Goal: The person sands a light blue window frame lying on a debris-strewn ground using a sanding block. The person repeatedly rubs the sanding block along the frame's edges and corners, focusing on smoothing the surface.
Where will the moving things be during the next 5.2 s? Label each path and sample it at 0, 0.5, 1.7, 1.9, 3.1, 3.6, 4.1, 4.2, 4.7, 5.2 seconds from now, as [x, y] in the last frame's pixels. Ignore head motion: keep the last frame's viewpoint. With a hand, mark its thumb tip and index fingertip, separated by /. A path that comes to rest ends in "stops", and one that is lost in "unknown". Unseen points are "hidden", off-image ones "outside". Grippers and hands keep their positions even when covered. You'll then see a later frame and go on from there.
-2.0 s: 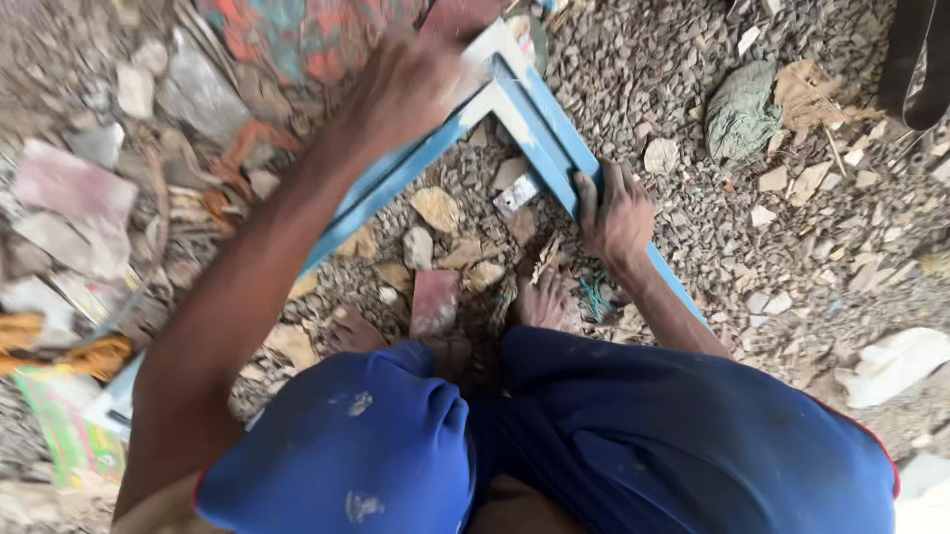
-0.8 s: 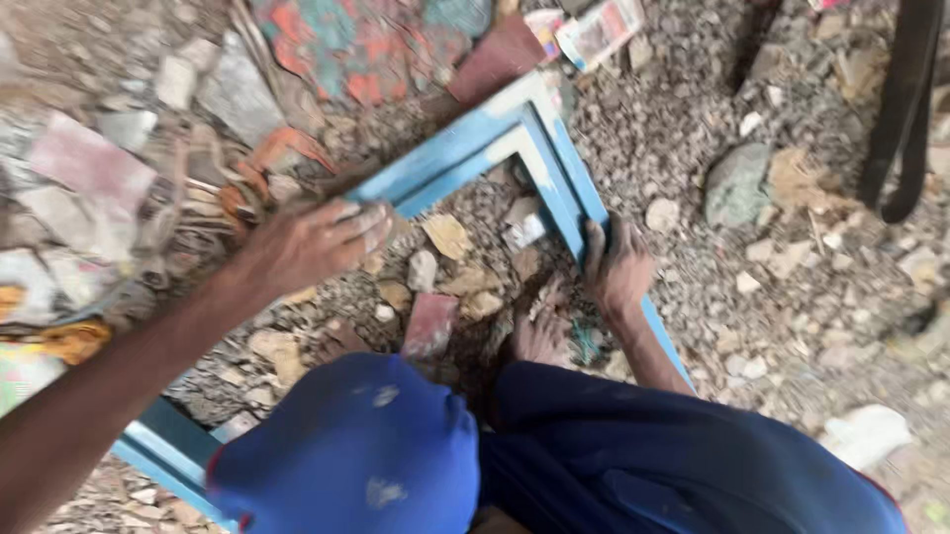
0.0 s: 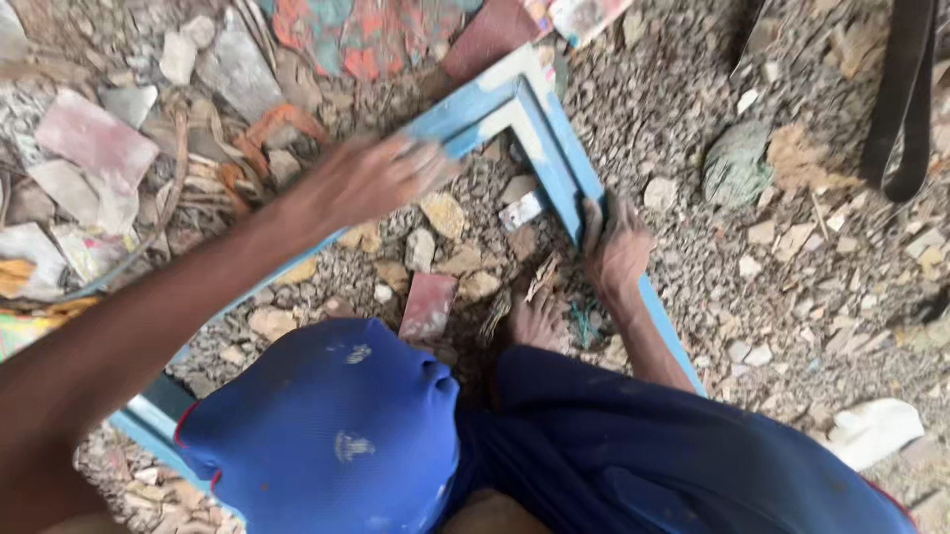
pink sandpaper piece: [427, 306] [427, 306] [585, 243] [622, 127] [519, 136] [494, 89] [521, 112] [537, 175] [527, 170] [506, 105]
small whitish sanding pad: [430, 160] [377, 100] hidden hidden hidden hidden hidden hidden hidden hidden
left hand: [416, 144]/[463, 148] [300, 87]/[304, 70] [320, 95]/[391, 84] [319, 30]/outside [426, 155]/[420, 113] [427, 144]/[419, 103] [423, 144]/[413, 107] [422, 145]/[412, 109] [422, 143]/[414, 105] [416, 138]/[411, 98]
right hand: [593, 200]/[606, 194] [526, 257]/[528, 263] [661, 216]/[580, 178] [644, 161]/[612, 87] [473, 173]/[539, 81] [459, 146]/[518, 48] [486, 154]/[521, 89] [491, 166]/[524, 103] [486, 161]/[526, 92] [480, 147]/[519, 75]

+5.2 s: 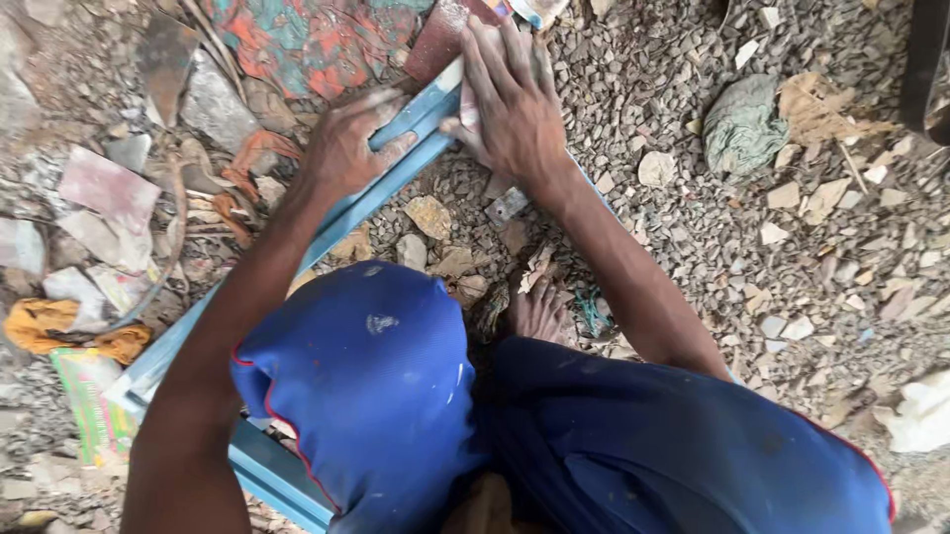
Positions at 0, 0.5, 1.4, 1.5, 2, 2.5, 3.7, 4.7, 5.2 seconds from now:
pink sandpaper piece: [471, 104] [491, 113] [500, 121] hidden hidden hidden [445, 50] [462, 49] [452, 62]
left hand: [405, 144]/[397, 105] [397, 141]/[398, 107] [414, 127]/[401, 92] [416, 126]/[406, 91] [427, 126]/[414, 87] [445, 123]/[435, 90] [365, 119]/[352, 47] [363, 113]/[362, 61] [368, 107]/[367, 64]
right hand: [460, 147]/[494, 67] [454, 107]/[494, 33] [470, 121]/[492, 54] [472, 127]/[495, 65] [491, 133]/[514, 73] [487, 120]/[522, 50] [435, 112]/[429, 61] [416, 127]/[468, 65] [424, 137]/[456, 78]

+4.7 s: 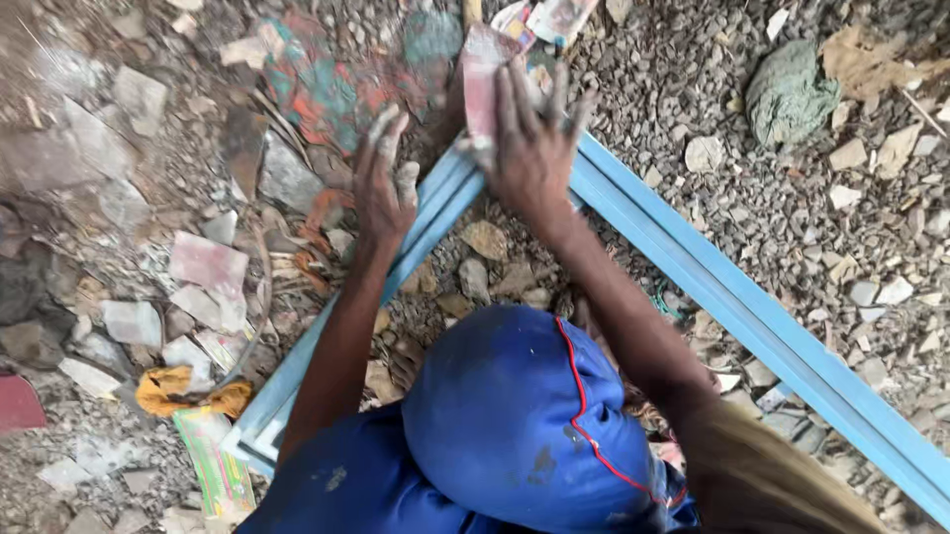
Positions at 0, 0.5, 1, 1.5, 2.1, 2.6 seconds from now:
pink sandpaper piece: [487, 82] [481, 96] [473, 114] [461, 141] [477, 85] [449, 164]
right hand: [455, 161]/[494, 95] [464, 169]/[486, 109] [473, 162]/[490, 106] [473, 154]/[488, 88] [472, 138]/[495, 74] [473, 163]/[475, 112]

